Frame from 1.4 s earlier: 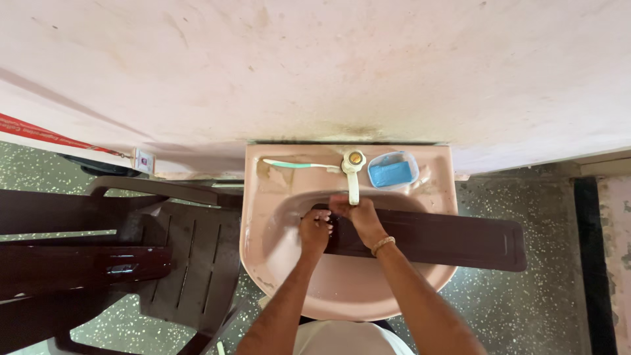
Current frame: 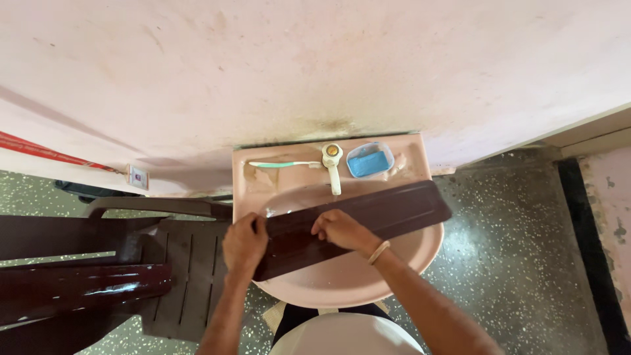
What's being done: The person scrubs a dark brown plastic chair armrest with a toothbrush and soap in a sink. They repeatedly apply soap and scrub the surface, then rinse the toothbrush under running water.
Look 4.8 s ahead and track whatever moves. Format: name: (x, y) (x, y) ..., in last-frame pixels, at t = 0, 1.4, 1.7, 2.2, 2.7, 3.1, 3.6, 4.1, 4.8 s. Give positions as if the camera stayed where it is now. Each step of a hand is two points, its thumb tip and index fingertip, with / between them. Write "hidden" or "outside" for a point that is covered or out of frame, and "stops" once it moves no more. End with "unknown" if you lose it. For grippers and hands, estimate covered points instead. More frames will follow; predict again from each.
long dark brown blade-shaped panel: (347, 228) (290, 238) (291, 217) (268, 222) (274, 221) (288, 230) (271, 232) (255, 228) (266, 231)
left hand: (263, 215)/(260, 221) (261, 255)/(256, 261) (197, 210)/(212, 181) (165, 223)/(180, 194) (222, 199)/(210, 182) (234, 194)/(234, 182) (195, 204)/(203, 201) (173, 213)/(178, 205) (187, 216)/(193, 206)
right hand: (321, 221)/(318, 235) (370, 229)/(363, 225) (362, 238)/(357, 238) (340, 186)/(334, 189) (290, 204)/(285, 217) (232, 189)/(223, 185) (338, 210)/(334, 219) (332, 190)/(325, 190) (341, 203)/(334, 189)

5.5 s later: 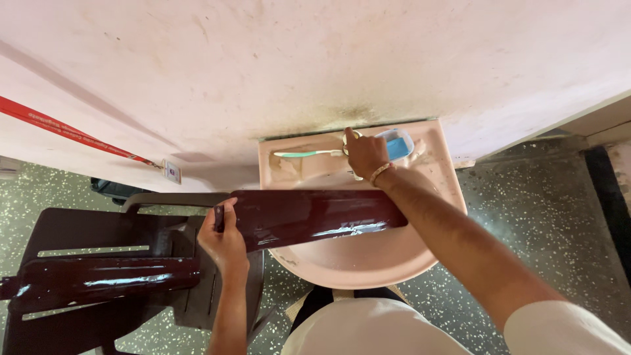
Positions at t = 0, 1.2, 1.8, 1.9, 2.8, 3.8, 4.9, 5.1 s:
long dark brown blade-shaped panel: (314, 216) (313, 211) (314, 213) (315, 211) (315, 210) (316, 208) (325, 222) (333, 222)
white and green toothbrush: (308, 154) (383, 184) (404, 187) (406, 184) (413, 167) (407, 191) (427, 203) (418, 204)
left hand: (228, 204)/(232, 200) (229, 203)/(219, 209) (337, 192)/(333, 183) (344, 192)/(341, 182) (372, 156)/(377, 160) (234, 193)/(233, 203) (224, 210)/(224, 221) (236, 205)/(242, 219)
right hand: (352, 150)/(351, 131) (389, 182)/(389, 180) (400, 177)/(400, 168) (404, 179)/(397, 163) (410, 164)/(409, 155) (408, 181)/(408, 179) (428, 192)/(426, 190) (419, 197)/(416, 195)

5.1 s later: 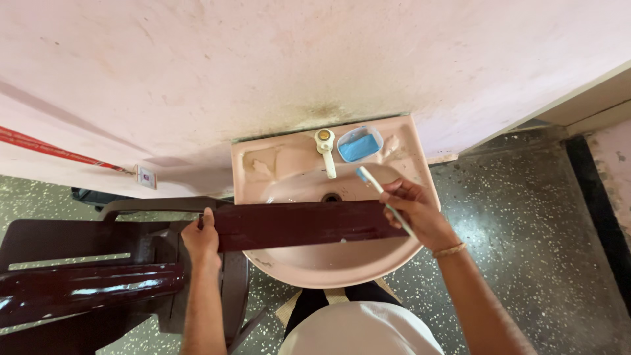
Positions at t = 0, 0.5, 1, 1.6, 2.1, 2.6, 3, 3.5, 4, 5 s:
long dark brown blade-shaped panel: (308, 223) (371, 208) (388, 205) (388, 206) (378, 207) stops
white and green toothbrush: (387, 202) (335, 226) (304, 231) (315, 217) (313, 240) (322, 251) (373, 233) (415, 226) (293, 235) (303, 237)
left hand: (207, 209)/(214, 224) (268, 209)/(277, 213) (263, 208)/(290, 213) (265, 209)/(290, 217) (256, 205)/(283, 211) (259, 204)/(284, 210) (267, 205)/(288, 212) (269, 206)/(285, 211) (259, 208)/(291, 213) (261, 206)/(285, 213)
right hand: (387, 195)/(384, 193) (331, 228)/(330, 224) (300, 227)/(301, 224) (314, 218)/(310, 218) (318, 238)/(315, 233) (325, 254)/(321, 250) (372, 234)/(368, 229) (412, 225)/(411, 220) (293, 230)/(292, 228) (303, 232)/(301, 231)

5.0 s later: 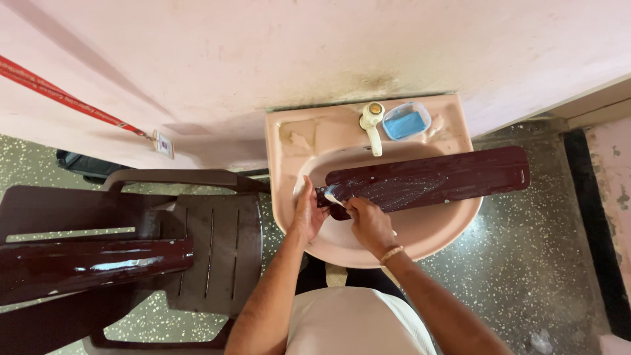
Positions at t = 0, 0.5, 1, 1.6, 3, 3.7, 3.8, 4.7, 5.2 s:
white and green toothbrush: (353, 211) (356, 205) (394, 195) (419, 191) (355, 191) (359, 193) (371, 186) (386, 188) (370, 188)
left hand: (306, 177)/(325, 186) (308, 181)/(322, 184) (322, 180)/(331, 186) (324, 182)/(332, 185) (318, 190)/(326, 188) stops
right hand: (353, 206)/(350, 205) (362, 206)/(356, 196) (392, 200)/(389, 183) (417, 191)/(412, 182) (353, 189)/(350, 187) (360, 191)/(356, 187) (366, 191)/(361, 186) (382, 192)/(379, 186) (365, 188)/(361, 185)

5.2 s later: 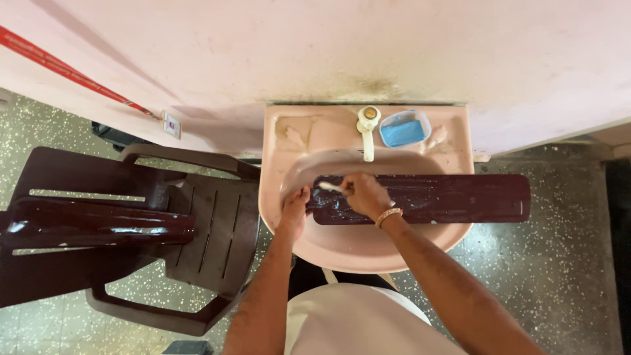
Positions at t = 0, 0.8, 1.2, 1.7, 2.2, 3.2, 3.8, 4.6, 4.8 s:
white and green toothbrush: (352, 193) (356, 194) (362, 208) (362, 208) (358, 204) (359, 198) (363, 199) (354, 210) (356, 199)
left hand: (306, 188)/(314, 187) (312, 186)/(316, 188) (324, 194)/(317, 192) (322, 194)/(314, 193) (300, 184)/(308, 190) (306, 188)/(314, 194) (317, 195)/(316, 195) (313, 192)/(313, 194) (312, 193)/(312, 195)
right hand: (347, 192)/(344, 189) (352, 195)/(351, 194) (368, 175)/(363, 164) (368, 127)/(356, 112) (350, 208)/(353, 196) (357, 200)/(355, 204) (365, 198)/(364, 200) (354, 200)/(355, 206) (358, 198)/(357, 203)

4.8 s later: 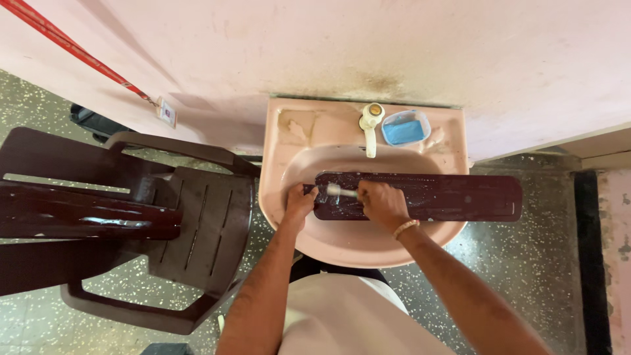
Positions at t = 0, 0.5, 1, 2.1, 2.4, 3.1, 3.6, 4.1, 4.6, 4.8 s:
white and green toothbrush: (363, 195) (362, 197) (354, 200) (345, 198) (345, 187) (345, 185) (346, 185) (341, 190) (349, 181) (354, 185)
left hand: (317, 189)/(317, 191) (316, 189)/(316, 190) (310, 183)/(319, 190) (304, 182)/(316, 189) (304, 182)/(315, 190) (310, 187)/(315, 190) (305, 182)/(316, 189) (297, 171)/(322, 190) (299, 174)/(319, 191) (312, 185)/(320, 190)
right hand: (367, 194)/(365, 199) (367, 197)/(365, 197) (359, 195)/(358, 197) (348, 194)/(345, 195) (347, 193)/(343, 193) (349, 191)/(345, 191) (350, 189)/(347, 189) (346, 192)/(338, 187) (350, 188)/(347, 185) (357, 182)/(355, 181)

